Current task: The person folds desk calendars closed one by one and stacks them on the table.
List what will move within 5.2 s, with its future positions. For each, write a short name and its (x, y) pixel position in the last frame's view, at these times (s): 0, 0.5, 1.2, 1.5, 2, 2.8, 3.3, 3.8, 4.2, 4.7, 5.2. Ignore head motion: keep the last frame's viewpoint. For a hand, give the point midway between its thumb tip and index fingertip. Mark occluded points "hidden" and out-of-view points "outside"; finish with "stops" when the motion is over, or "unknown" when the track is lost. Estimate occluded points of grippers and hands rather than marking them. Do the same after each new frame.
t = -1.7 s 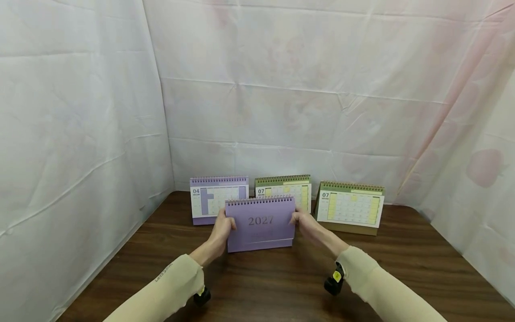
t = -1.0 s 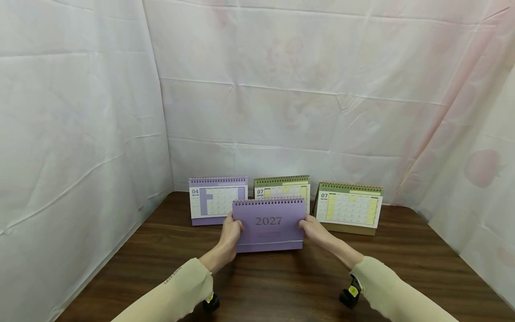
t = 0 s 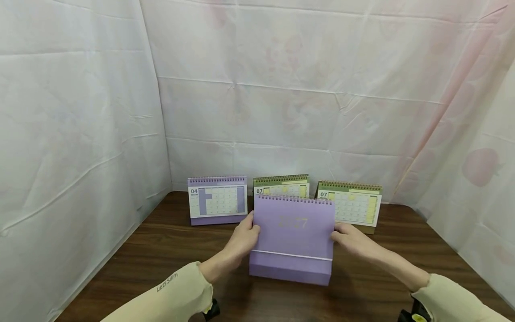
purple desk calendar: (292, 240) (298, 265) (294, 272) (294, 273) (294, 275) (293, 275) (293, 275) (293, 275) (293, 275) (292, 274) (278, 268)
left hand: (254, 219) (260, 240) (258, 256) (257, 257) (257, 254) (290, 278) unknown
right hand: (329, 239) (332, 258) (326, 264) (325, 264) (322, 254) (293, 274) unknown

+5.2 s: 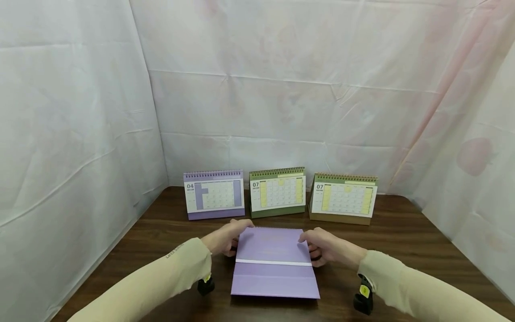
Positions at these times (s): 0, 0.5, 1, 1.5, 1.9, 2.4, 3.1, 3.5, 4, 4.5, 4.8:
purple desk calendar: (274, 260) (247, 261) (222, 261) (206, 265) (201, 267) (204, 270) stops
left hand: (242, 228) (224, 226) (204, 227) (192, 226) (187, 225) (183, 213) (182, 167) (181, 173) stops
right hand: (303, 245) (280, 243) (257, 245) (242, 249) (238, 251) (241, 232) (226, 169) (236, 167) unknown

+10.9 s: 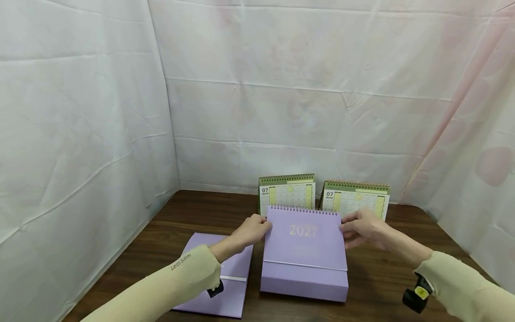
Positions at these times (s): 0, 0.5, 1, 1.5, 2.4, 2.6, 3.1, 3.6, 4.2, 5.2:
purple desk calendar: (304, 251) (308, 268) (308, 273) (307, 276) (306, 277) (306, 277) (306, 277) (306, 277) (306, 277) (308, 272)
left hand: (264, 231) (271, 248) (269, 252) (269, 251) (305, 278) (305, 279) unknown
right hand: (339, 229) (338, 244) (335, 250) (334, 252) (304, 271) stops

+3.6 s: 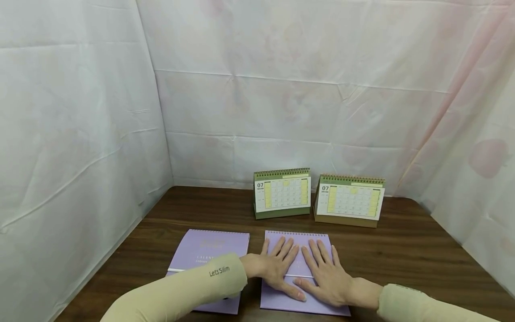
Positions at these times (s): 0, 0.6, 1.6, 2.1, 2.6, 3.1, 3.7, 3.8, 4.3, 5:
purple desk calendar: (302, 272) (302, 272) (304, 267) (290, 258) (267, 256) (243, 256) (217, 262) (215, 262) (206, 264) (205, 267)

